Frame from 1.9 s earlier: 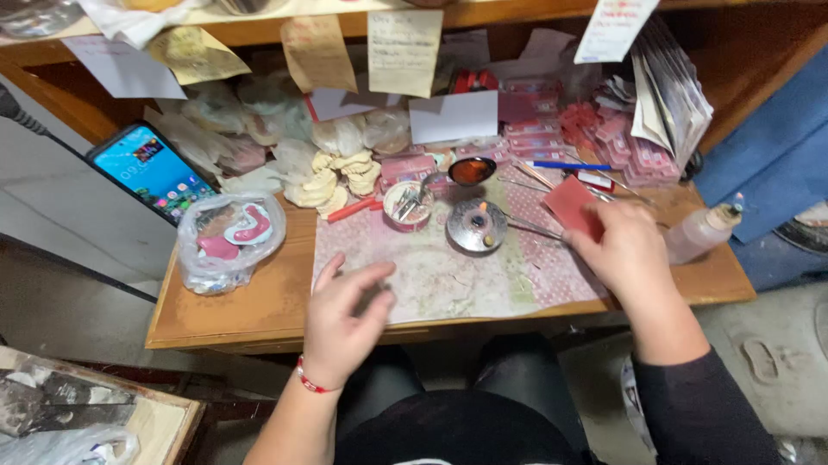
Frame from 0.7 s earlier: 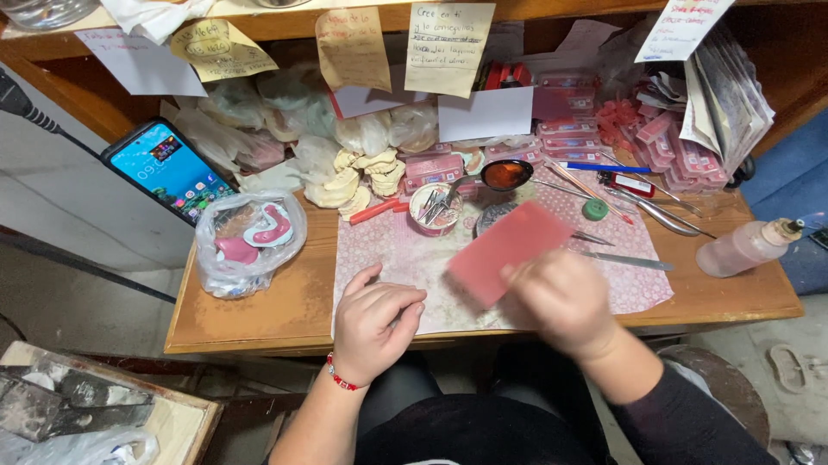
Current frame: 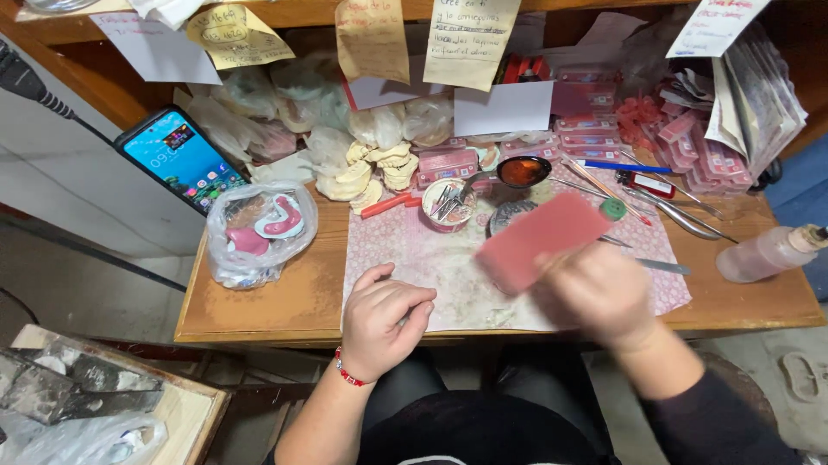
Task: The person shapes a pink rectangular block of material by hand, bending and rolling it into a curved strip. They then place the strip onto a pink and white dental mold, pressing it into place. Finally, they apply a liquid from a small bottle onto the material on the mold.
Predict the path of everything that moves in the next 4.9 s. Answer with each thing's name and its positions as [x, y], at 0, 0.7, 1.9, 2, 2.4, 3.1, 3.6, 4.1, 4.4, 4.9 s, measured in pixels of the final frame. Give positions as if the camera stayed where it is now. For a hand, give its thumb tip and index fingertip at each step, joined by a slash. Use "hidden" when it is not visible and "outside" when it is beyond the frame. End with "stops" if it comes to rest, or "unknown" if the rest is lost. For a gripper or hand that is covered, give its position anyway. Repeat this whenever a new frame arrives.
pink wax sheet: [543, 242] [587, 212] [532, 244] [506, 266] [542, 238] [503, 271] [523, 251] [543, 244] [423, 273] [388, 306]
left hand: [429, 303]/[433, 296] [430, 300]/[431, 304] [427, 301]/[430, 303] [426, 301]/[430, 301] [427, 301]/[430, 304] [426, 300]/[429, 303] [426, 302]/[429, 304] [421, 302]/[426, 297] [380, 284]/[370, 229] [372, 299]/[380, 278]
right hand: [547, 274]/[552, 273] [581, 225]/[588, 235] [529, 273]/[535, 266] [507, 296]/[508, 290] [539, 260]/[549, 260] [506, 301]/[504, 295] [517, 279]/[526, 273] [551, 269]/[551, 277] [449, 287]/[468, 269] [406, 287]/[398, 272]

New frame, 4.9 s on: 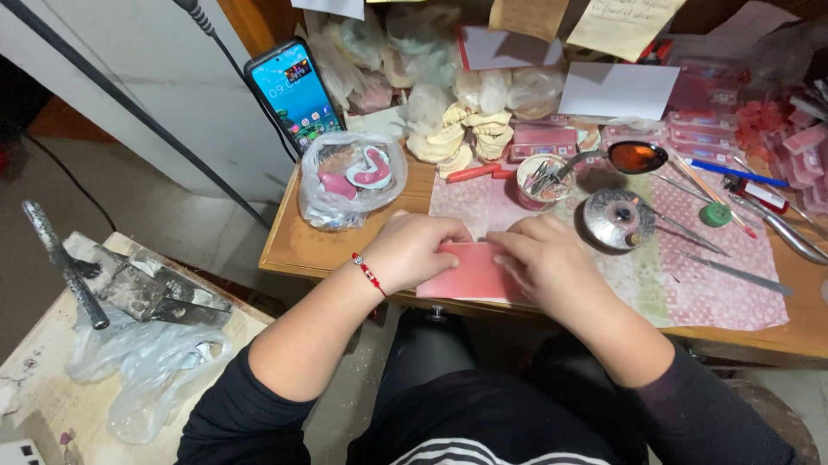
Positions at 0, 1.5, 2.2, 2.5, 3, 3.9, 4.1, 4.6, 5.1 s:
pink wax sheet: [474, 271] [504, 290] [535, 316] [565, 321] [686, 334] [710, 262] [708, 262] [675, 252] [668, 218]
left hand: [458, 262]/[467, 243] [493, 281]/[477, 284] [498, 311]/[489, 305] [511, 309]/[499, 303] [528, 319]/[518, 275] [343, 155]/[308, 96] [348, 161]/[317, 111] [482, 276]/[485, 253] [505, 260]/[509, 244]
right hand: [496, 255]/[491, 239] [520, 282]/[519, 277] [583, 306]/[585, 303] [621, 325]/[623, 311] [697, 351]/[722, 311] [714, 259]/[737, 271] [714, 259]/[737, 271] [694, 275]/[695, 266] [676, 235]/[687, 244]

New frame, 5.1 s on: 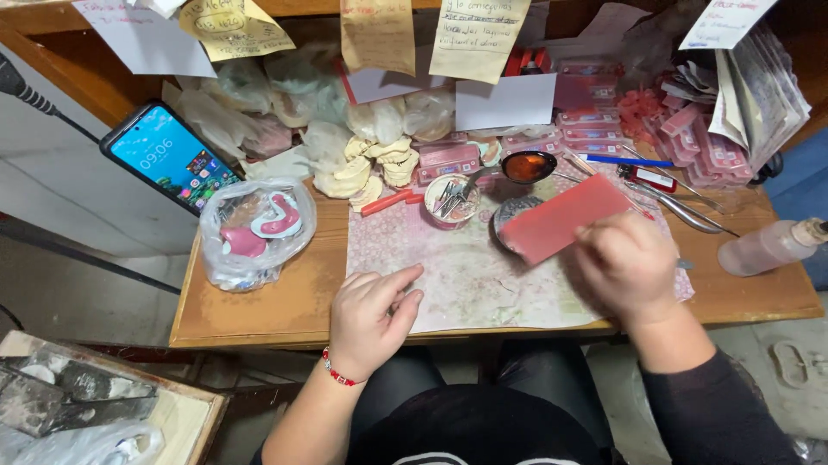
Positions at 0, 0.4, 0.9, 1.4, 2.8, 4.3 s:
pink wax sheet: [565, 218] [570, 218] [513, 254] [526, 248] [419, 308] [498, 312]
left hand: [417, 291]/[419, 273] [416, 290]/[419, 278] [415, 288]/[420, 277] [418, 290]/[425, 279] [403, 300]/[409, 293] [442, 316]/[438, 301]
right hand: [575, 233]/[586, 240] [574, 236]/[590, 241] [528, 266]/[535, 279] [540, 265]/[547, 274] [433, 289]/[443, 297] [519, 359]/[508, 324]

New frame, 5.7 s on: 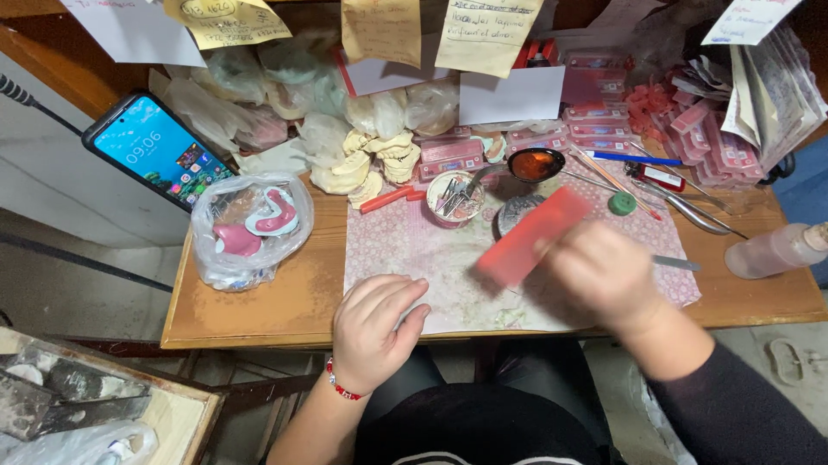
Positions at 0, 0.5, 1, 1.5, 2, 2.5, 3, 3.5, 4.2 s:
pink wax sheet: [533, 238] [576, 204] [599, 193] [565, 217] [513, 263] [521, 252] [416, 299] [407, 304] [405, 313]
left hand: [426, 304]/[423, 287] [425, 303]/[422, 290] [425, 306]/[424, 291] [423, 306]/[423, 290] [421, 306]/[427, 287] [415, 305]/[422, 287] [385, 294]/[398, 281] [401, 294]/[397, 288] [395, 310]/[387, 314]
right hand: [549, 256]/[542, 246] [582, 210]/[590, 224] [605, 188]/[624, 217] [572, 235]/[570, 230] [517, 273]/[527, 287] [533, 261]/[538, 272] [427, 302]/[434, 249] [423, 291]/[428, 291] [425, 314]/[430, 311]

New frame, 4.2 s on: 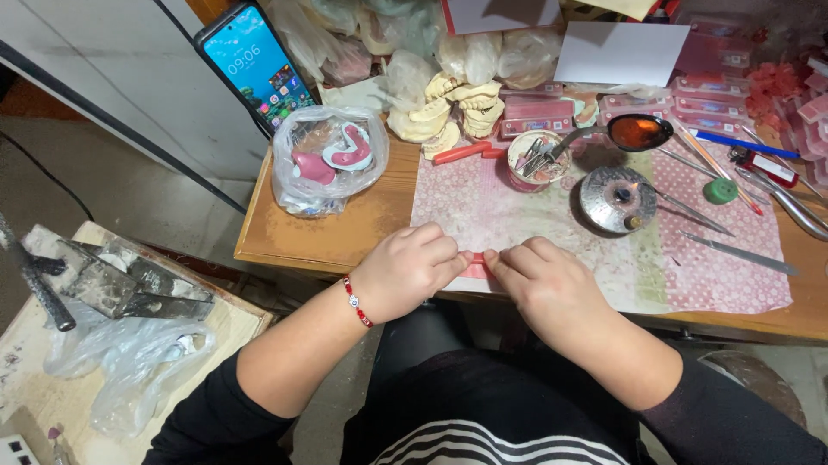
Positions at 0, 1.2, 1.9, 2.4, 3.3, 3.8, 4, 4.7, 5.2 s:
pink wax sheet: [475, 265] [513, 276] [578, 247] [676, 186] [582, 228] [645, 198] [588, 222] [597, 216] [603, 213]
left hand: [468, 259]/[457, 262] [480, 280]/[477, 262] [528, 308]/[523, 256] [490, 284]/[498, 230] [490, 298]/[486, 232] [494, 302]/[486, 237] stops
right hand: [493, 270]/[498, 268] [573, 285]/[571, 265] [658, 250]/[633, 233] [714, 181]/[713, 189] [610, 230]/[614, 222] [679, 190]/[684, 206] [613, 221]/[620, 219] [626, 217]/[633, 217] [632, 209]/[641, 214]

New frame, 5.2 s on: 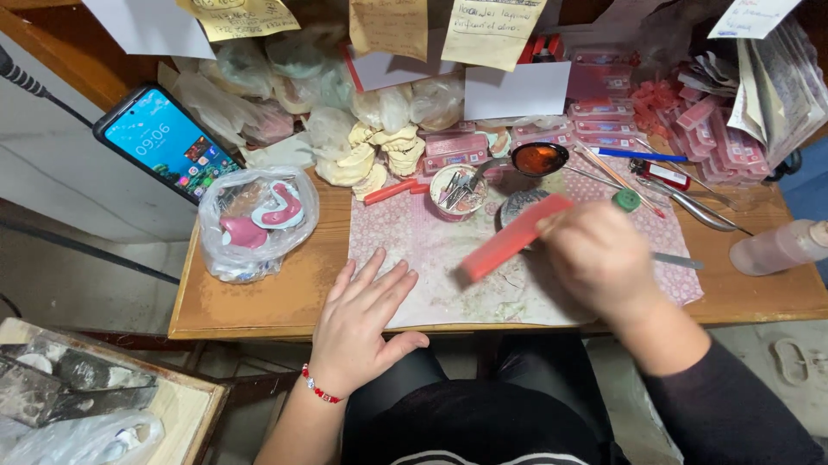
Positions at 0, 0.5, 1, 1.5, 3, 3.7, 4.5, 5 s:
pink wax sheet: [516, 238] [582, 201] [585, 202] [457, 273] [409, 281] [426, 289] [443, 291] [433, 290]
left hand: [430, 343]/[414, 277] [432, 344]/[416, 278] [432, 342]/[416, 280] [361, 345]/[367, 298] [385, 286]/[387, 282] [413, 298]/[410, 282] [431, 304]/[415, 286] [424, 302]/[414, 285]
right hand: [539, 231]/[549, 235] [608, 191]/[615, 206] [609, 190]/[621, 209] [494, 263]/[484, 259] [432, 274]/[429, 279] [442, 296]/[435, 278] [449, 300]/[444, 278] [454, 285]/[450, 280]

